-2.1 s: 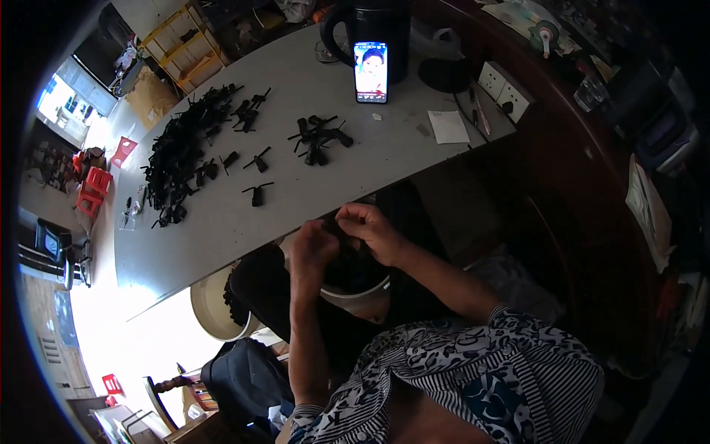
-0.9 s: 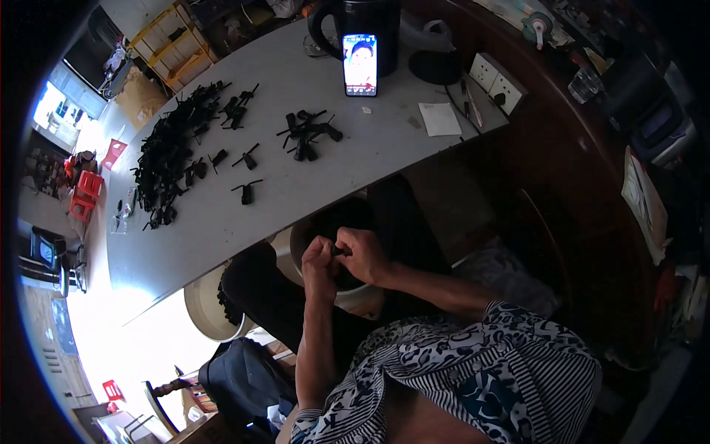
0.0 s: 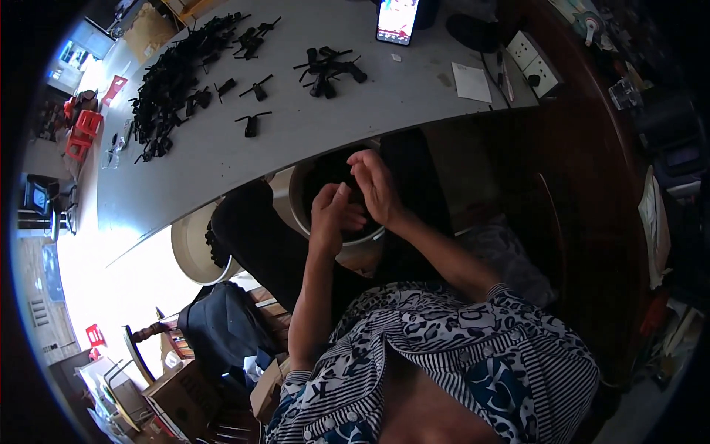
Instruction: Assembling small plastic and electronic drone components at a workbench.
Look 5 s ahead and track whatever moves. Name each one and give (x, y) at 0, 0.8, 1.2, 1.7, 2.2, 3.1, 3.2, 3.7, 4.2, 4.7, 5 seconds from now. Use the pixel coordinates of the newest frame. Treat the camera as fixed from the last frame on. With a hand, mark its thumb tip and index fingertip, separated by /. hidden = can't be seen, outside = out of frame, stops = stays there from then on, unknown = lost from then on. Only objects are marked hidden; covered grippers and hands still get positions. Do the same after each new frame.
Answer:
left hand: (352, 194)/(353, 191) (345, 199)/(345, 188) (351, 196)/(352, 188) (352, 193)/(348, 186) (347, 191)/(344, 184) (347, 208)/(336, 192) (348, 210)/(338, 195) (351, 201)/(350, 191) (336, 184)/(338, 190) (335, 184)/(335, 189) (331, 179)/(332, 185)
right hand: (355, 165)/(352, 168) (371, 172)/(368, 185) (360, 181)/(365, 184) (353, 177)/(362, 183) (348, 170)/(353, 186) (414, 138)/(359, 179) (414, 138)/(360, 180) (344, 184)/(341, 181) (347, 197)/(354, 190) stops

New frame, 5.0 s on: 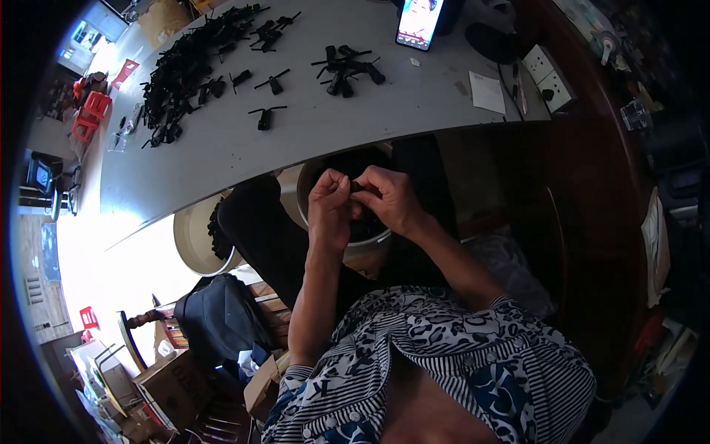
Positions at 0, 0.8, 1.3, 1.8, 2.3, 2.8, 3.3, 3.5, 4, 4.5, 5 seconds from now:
small black plastic part with wires: (334, 87) (334, 87) (334, 109) (310, 121) (327, 151) (348, 177) (357, 180) (357, 182) (361, 171) (359, 185) (359, 192)
small black plastic part with wires: (346, 89) (346, 89) (353, 107) (352, 115) (391, 144) (383, 165) (385, 177) (379, 178) hidden hidden hidden
left hand: (345, 178)/(345, 184) (333, 178)/(330, 173) (341, 123)/(333, 102) (320, 137)/(307, 122) (316, 148)/(316, 139) (348, 180)/(344, 170) (361, 183)/(350, 175) (361, 185)/(350, 179) (365, 186)/(355, 174) (351, 186)/(351, 189) (353, 179)/(355, 190)
right hand: (355, 194)/(363, 187) (357, 138)/(360, 130) (347, 114)/(353, 98) (352, 123)/(352, 108) (379, 128)/(378, 127) (363, 171)/(365, 166) (362, 168)/(364, 178) (358, 165)/(360, 177) (370, 151)/(370, 166) (358, 189)/(356, 178) (357, 198)/(361, 183)

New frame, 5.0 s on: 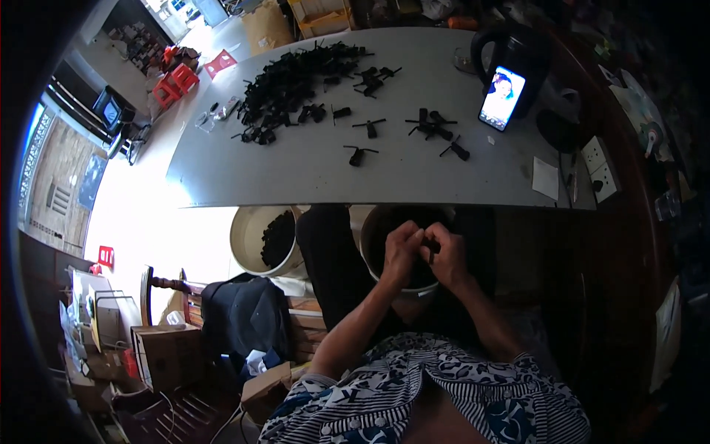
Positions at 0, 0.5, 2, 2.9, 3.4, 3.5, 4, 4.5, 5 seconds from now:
small black plastic part with wires: hidden (439, 236) (435, 234) (427, 224) (423, 235) (423, 238) (417, 239) hidden hidden
left hand: (419, 228)/(419, 238) (426, 234)/(436, 241) (436, 239)/(428, 233) (425, 227)/(423, 228) (421, 228)/(420, 236) (421, 230)/(420, 238) (409, 236)/(405, 233) (238, 138)/(237, 131) (231, 118)/(225, 109)
right hand: (418, 245)/(426, 233) (453, 216)/(436, 215) (442, 217)/(440, 228) (438, 216)/(433, 215) (418, 242)/(426, 238) (418, 243)/(427, 240) (416, 247)/(425, 240) (420, 243)/(417, 238) (421, 207)/(420, 203)

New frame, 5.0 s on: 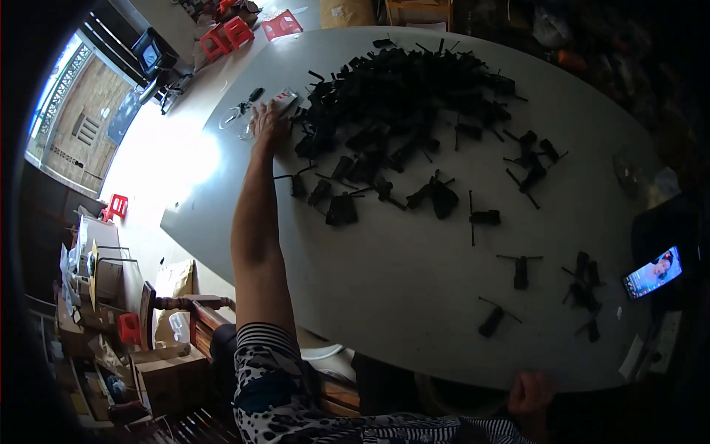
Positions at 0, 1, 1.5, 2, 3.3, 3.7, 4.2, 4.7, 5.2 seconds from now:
small flat silver packet: (283, 102) (238, 133) (211, 317) (235, 337) (279, 376) (359, 366) hidden hidden hidden
small white bin: hidden hidden hidden hidden hidden hidden (336, 363) (348, 372) (354, 368)
left hand: (281, 117)/(274, 101) (240, 149)/(239, 140) (218, 323)/(212, 317) (233, 340)/(230, 342) (281, 385)/(277, 379) (356, 365)/(351, 359) (361, 349)/(356, 341) (374, 343)/(373, 337) (349, 364)/(346, 361)
right hand: (522, 379)/(524, 375) (522, 369)/(522, 367) (528, 358)/(528, 357) (530, 357)/(530, 356) (527, 368)/(529, 363) stops

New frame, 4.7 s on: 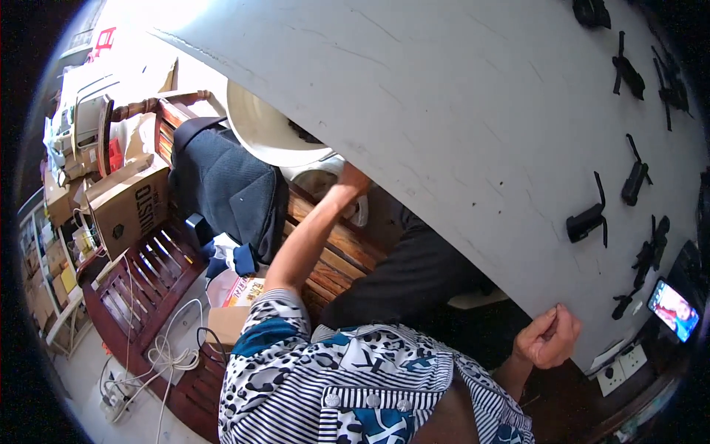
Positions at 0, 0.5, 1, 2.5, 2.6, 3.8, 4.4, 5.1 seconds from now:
small black plastic part with wires: (585, 222) (585, 222) (585, 222) (492, 408) (494, 407) (495, 385) (488, 366) hidden
left hand: (370, 161)/(370, 154) (332, 180)/(330, 176) (345, 192)/(339, 189) (487, 382)/(496, 378) (488, 381)/(497, 375) (485, 360)/(490, 355) (490, 337)/(478, 340) (506, 280)/(500, 275)
right hand: (559, 306)/(564, 303) (561, 304)/(566, 300) (561, 303)/(564, 302) (487, 396)/(493, 388) (490, 395)/(495, 388) (514, 372)/(498, 361) (469, 342)/(481, 337) (543, 311)/(552, 312)

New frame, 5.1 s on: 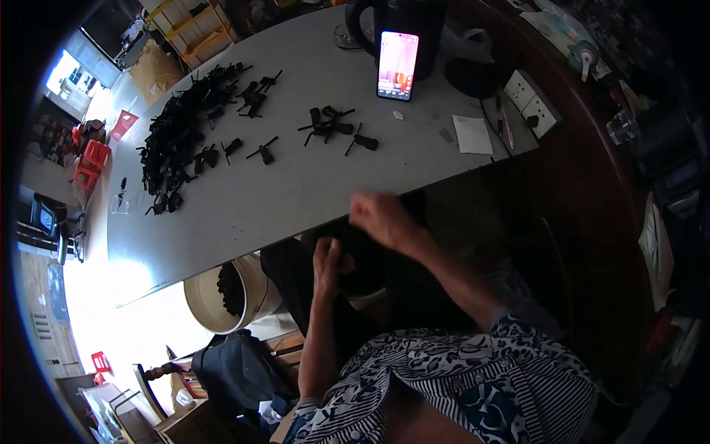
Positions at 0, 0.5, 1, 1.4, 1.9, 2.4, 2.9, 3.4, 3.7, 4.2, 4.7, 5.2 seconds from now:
small black plastic part with wires: (367, 142) (350, 219) (356, 247) (362, 262) (368, 264) (372, 260) (363, 248) (355, 266) (353, 265) hidden hidden hidden
small black plastic part with wires: (266, 154) (266, 154) (266, 154) (266, 154) (266, 154) (266, 154) (266, 154) (266, 154) (266, 154) (266, 154) (292, 182) (309, 208)
small bunch of black plastic parts: (327, 123) (327, 123) (327, 123) (327, 123) (327, 123) (327, 123) (327, 123) (327, 123) (327, 123) (327, 123) (330, 157) (334, 160)
left hand: (336, 241)/(341, 244) (358, 243)/(346, 225) (351, 251)/(349, 238) (354, 265)/(356, 259) (359, 265)/(359, 262) (357, 266)/(360, 257) (363, 261)/(354, 247) (347, 259)/(349, 268) (345, 256)/(349, 264) (276, 176)/(271, 160) (295, 191)/(289, 172) (290, 206)/(309, 198)
right hand: (355, 217)/(360, 210) (356, 216)/(359, 218) (365, 236)/(370, 242) (374, 257)/(379, 258) (365, 247)/(372, 257) (367, 238)/(371, 254) (368, 234)/(361, 242) (353, 272)/(360, 260) (352, 273)/(360, 262) (341, 184)/(335, 169) (336, 179)/(324, 158) (345, 202)/(336, 180)

